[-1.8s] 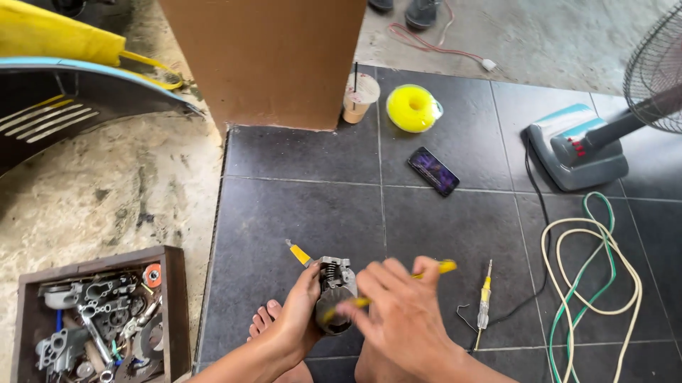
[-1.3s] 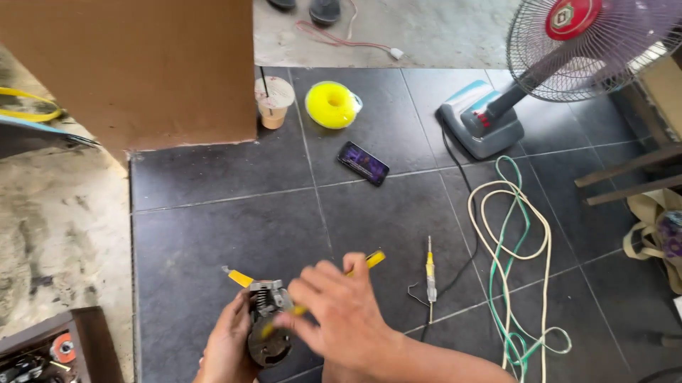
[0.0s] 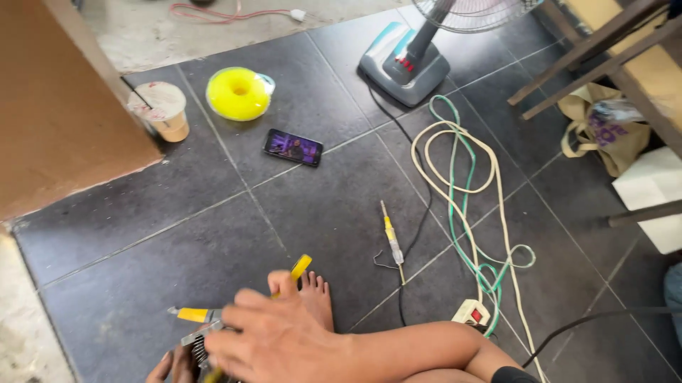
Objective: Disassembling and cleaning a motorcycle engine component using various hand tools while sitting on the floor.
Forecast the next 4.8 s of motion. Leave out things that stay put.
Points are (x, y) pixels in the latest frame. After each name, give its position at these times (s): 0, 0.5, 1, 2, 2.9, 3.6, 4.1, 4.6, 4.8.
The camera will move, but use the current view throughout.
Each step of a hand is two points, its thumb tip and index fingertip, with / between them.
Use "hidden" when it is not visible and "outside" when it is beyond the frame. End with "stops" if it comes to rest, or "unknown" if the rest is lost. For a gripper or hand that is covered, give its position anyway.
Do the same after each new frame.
grey metal engine part with spring: (202, 356) (209, 359) (218, 362) (225, 377) (234, 376) (237, 378) (237, 377) (233, 379) (232, 382)
yellow-handled wire brush: (259, 319) (268, 313) (260, 340) (246, 345) (259, 322) (268, 332) (265, 319) (256, 321) (251, 333)
right hand: (221, 353)/(226, 347) (224, 347)/(236, 332) (228, 382)/(243, 355) (228, 374)/(252, 358) (240, 356)/(253, 342) (242, 381)/(266, 361) (239, 365)/(254, 346) (229, 362)/(243, 348) (228, 371)/(244, 354)

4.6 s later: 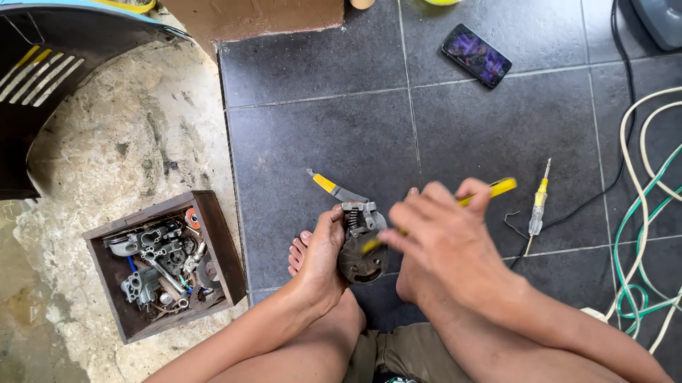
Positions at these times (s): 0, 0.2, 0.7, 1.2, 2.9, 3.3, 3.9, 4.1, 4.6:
grey metal engine part with spring: (362, 244) (360, 246) (362, 246) (360, 248) (410, 266) (390, 275) (357, 324) (374, 325) (373, 319)
yellow-handled wire brush: (437, 217) (426, 225) (429, 223) (422, 231) (489, 198) stops
black smartphone: (476, 55) (476, 55) (476, 55) (476, 55) (476, 55) (474, 77) (474, 84) stops
left hand: (332, 211)/(365, 203) (333, 212)/(362, 206) (333, 213)/(364, 205) (336, 214)/(369, 211) (395, 225)/(418, 206) (370, 239)/(399, 252) (343, 283)/(366, 289) (359, 291)/(379, 304) (355, 286)/(376, 293)
right hand: (382, 236)/(396, 229) (379, 243)/(394, 235) (378, 247)/(389, 238) (374, 247)/(387, 241) (495, 101)/(522, 62) (486, 114)/(510, 79) (485, 117)/(509, 77) (482, 122)/(511, 81) (471, 130)/(508, 97)

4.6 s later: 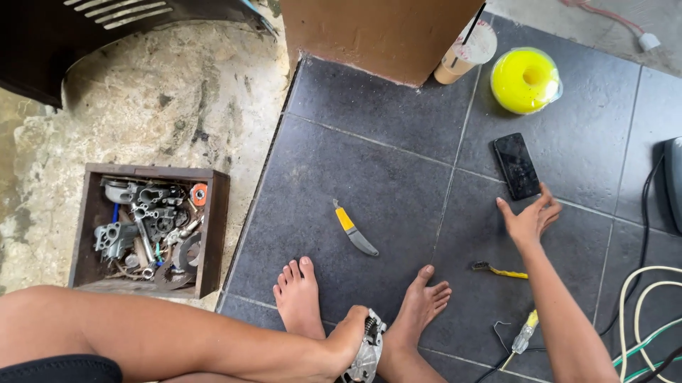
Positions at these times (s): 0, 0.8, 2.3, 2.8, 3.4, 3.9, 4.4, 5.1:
grey metal engine part with spring: (367, 348) (365, 342) (387, 339) (380, 331) (413, 271) (362, 262) outside (370, 327)
yellow-handled wire brush: (507, 272) (507, 272) (507, 272) (507, 272) (513, 266) (501, 255) (631, 258) (538, 246)
black smartphone: (517, 166) (517, 166) (528, 162) (538, 168) (558, 191) stops
left hand: (359, 310)/(375, 323) (355, 306)/(374, 317) (372, 301)/(386, 306) (366, 294)/(382, 298) (375, 221)/(424, 218) (308, 214)/(377, 206) unknown
right hand: (501, 200)/(543, 182) (503, 200)/(533, 181) (523, 191)/(565, 154) (532, 196)/(570, 165) (495, 253)/(510, 227) (490, 240)/(496, 233) (551, 164)/(551, 156) (498, 191)/(496, 180)

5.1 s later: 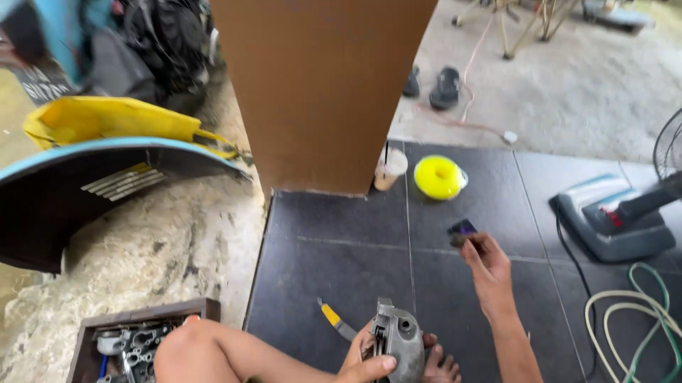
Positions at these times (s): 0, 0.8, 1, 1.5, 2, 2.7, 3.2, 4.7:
grey metal engine part with spring: (396, 343) (388, 342) (391, 349) (400, 345) (390, 349) (381, 335) (384, 333) (387, 334)
yellow-handled wire brush: (469, 244) (448, 323) (452, 334) (473, 326) (452, 317) (442, 318) (433, 328) (446, 317)
left hand: (384, 351)/(404, 319) (377, 322)/(395, 314) (383, 327)/(401, 322) (391, 322)/(425, 327) (379, 328)/(404, 328) (380, 320)/(391, 317) (368, 313)/(382, 313) (379, 320)/(388, 315)
right hand: (466, 243)/(463, 237) (413, 354)/(434, 352) (425, 351)/(443, 356) (425, 354)/(443, 363) (414, 357)/(431, 355) (403, 350)/(420, 344) (408, 344)/(422, 348) (399, 346)/(417, 345)

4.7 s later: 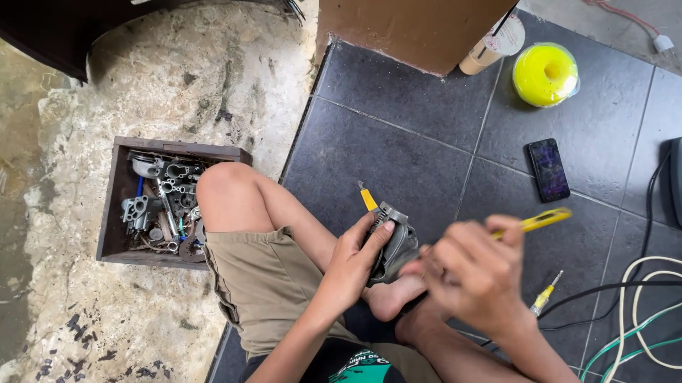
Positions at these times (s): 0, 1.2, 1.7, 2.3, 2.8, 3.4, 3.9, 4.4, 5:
grey metal engine part with spring: (392, 245) (382, 253) (381, 254) (374, 249) (362, 249) (357, 244) (353, 237) (341, 239) (343, 241)
yellow-handled wire brush: (485, 242) (437, 259) (441, 256) (463, 248) (461, 228) (469, 241) (530, 249) (514, 232) (500, 221)
left hand: (386, 229)/(396, 225) (373, 228)/(386, 235) (374, 230)/(384, 243) (362, 226)/(375, 230) (348, 221)/(370, 227) (340, 216)/(364, 211) (331, 208)/(360, 207) (317, 214)/(350, 208) (337, 222)/(365, 215)
right hand: (407, 260)/(430, 263) (396, 278)/(412, 271) (387, 282)/(410, 271) (393, 268)/(415, 260) (461, 228)/(453, 224) (494, 207)/(485, 205) (554, 229)/(538, 226) (548, 204)/(527, 196) (531, 192)/(520, 195)

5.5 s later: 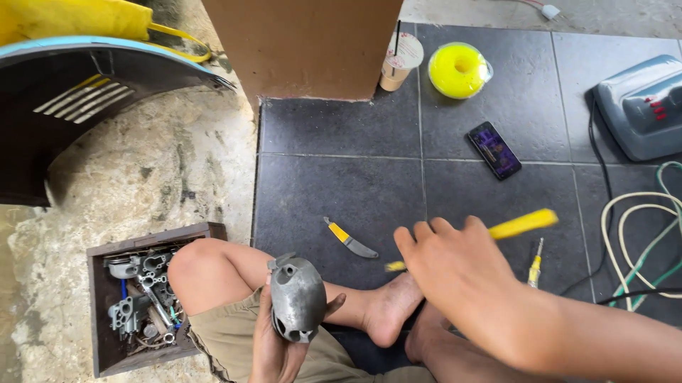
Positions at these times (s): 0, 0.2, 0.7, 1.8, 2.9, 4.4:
grey metal engine part with spring: (297, 299) (305, 294) (320, 286) (308, 291) (357, 294) (352, 302)
yellow-handled wire brush: (469, 243) (534, 303) (462, 301) (404, 230) (406, 283) (408, 257)
left hand: (268, 281)/(298, 264) (276, 278)/(308, 265) (290, 267)/(326, 257) (279, 273)/(314, 258) (341, 277)/(364, 268) (330, 277)/(354, 272)
right hand: (420, 261)/(420, 247) (431, 287)/(441, 291) (417, 294)/(426, 312) (352, 242)/(337, 250) (396, 292)/(401, 304) (381, 292)/(392, 287)

